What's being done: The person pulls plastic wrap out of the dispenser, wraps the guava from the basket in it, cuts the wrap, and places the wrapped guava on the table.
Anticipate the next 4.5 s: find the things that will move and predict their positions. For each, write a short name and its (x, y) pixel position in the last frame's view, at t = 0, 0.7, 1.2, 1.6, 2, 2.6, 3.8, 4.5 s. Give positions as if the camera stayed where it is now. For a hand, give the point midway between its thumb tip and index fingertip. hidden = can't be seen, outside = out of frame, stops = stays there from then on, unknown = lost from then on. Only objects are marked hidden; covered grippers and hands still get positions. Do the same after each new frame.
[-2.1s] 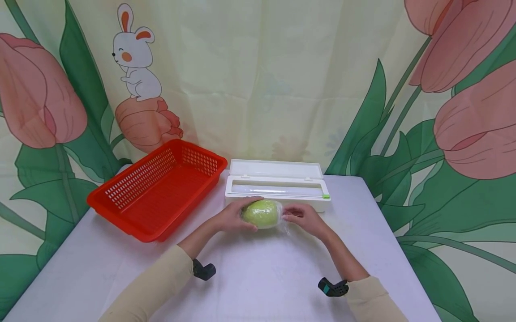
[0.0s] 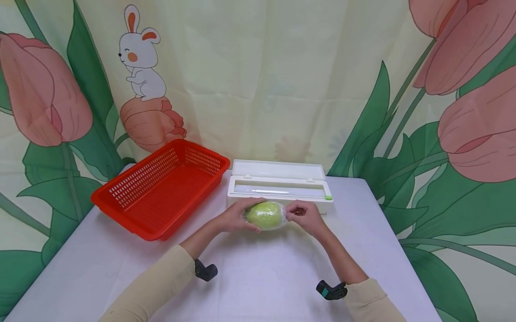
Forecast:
green guava in plastic wrap: (265, 215) (265, 215) (264, 216) (265, 215) (266, 216) (269, 220) (281, 206) (281, 205)
left hand: (267, 216) (268, 217) (268, 217) (268, 216) (269, 218) (272, 220) (265, 204) (263, 200)
right hand: (288, 212) (288, 214) (286, 215) (287, 215) (288, 215) (290, 216) (287, 202) (287, 202)

